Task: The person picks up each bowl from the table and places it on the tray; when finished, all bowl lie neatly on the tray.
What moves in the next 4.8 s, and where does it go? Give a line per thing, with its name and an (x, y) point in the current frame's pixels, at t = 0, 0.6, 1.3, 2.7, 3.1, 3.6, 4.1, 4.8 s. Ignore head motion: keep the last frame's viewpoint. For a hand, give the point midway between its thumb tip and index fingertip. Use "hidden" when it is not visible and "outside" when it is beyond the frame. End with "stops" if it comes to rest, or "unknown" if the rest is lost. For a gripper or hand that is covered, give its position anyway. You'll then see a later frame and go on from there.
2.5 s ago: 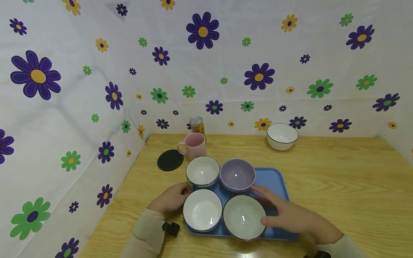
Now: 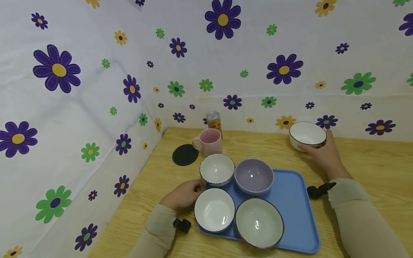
white bowl with thin dark rim: (307, 136) (311, 139) (313, 144) (309, 192) (303, 201) (298, 203) stops
right hand: (312, 134) (314, 136) (317, 141) (315, 187) (310, 196) (304, 198) (303, 198) (301, 200)

